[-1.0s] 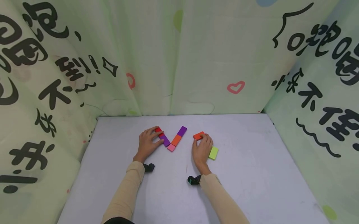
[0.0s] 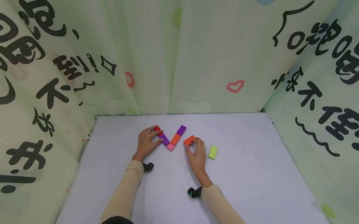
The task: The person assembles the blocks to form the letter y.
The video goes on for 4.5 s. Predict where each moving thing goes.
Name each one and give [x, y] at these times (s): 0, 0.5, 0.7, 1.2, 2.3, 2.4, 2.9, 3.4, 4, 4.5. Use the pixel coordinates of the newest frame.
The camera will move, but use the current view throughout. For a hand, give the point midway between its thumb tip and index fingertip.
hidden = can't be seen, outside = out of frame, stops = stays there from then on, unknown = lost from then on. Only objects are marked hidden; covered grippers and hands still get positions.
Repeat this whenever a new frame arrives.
orange rectangular block: [189, 141] [182, 147] [179, 150] [173, 155] [169, 158] [169, 158] [168, 157] [166, 156] stops
right hand: [193, 143] [186, 149] [183, 152] [177, 157] [174, 161] [174, 161] [174, 160] [172, 160] stops

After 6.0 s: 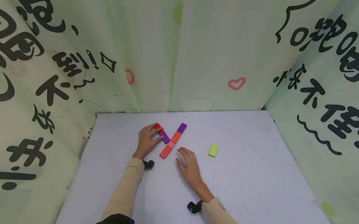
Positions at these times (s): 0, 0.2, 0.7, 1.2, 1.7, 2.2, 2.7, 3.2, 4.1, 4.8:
lime green rectangular block: [214, 150] [214, 150] [214, 150] [214, 150] [214, 150] [214, 150] [213, 150] [211, 150] [196, 153] [175, 166]
right hand: [182, 153] [186, 151] [204, 145] [223, 144] [224, 146] [223, 148] [220, 150] [217, 151] [202, 154] [181, 168]

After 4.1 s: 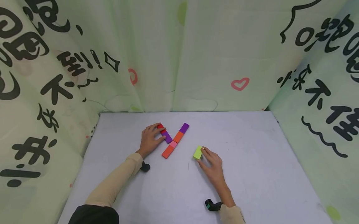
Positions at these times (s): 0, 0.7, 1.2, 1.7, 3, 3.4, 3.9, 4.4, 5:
lime green rectangular block: [198, 153] [177, 166] [169, 169] [164, 169] [159, 163] stops
right hand: [204, 154] [184, 168] [175, 172] [171, 172] [167, 167] [168, 167] [170, 165] [175, 159] [182, 147]

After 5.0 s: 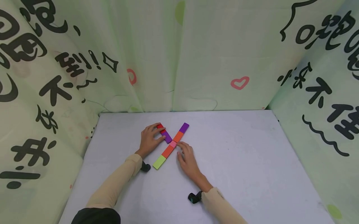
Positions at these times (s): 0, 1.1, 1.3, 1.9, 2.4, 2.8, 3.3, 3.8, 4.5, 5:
right hand: [182, 147] [185, 134] stops

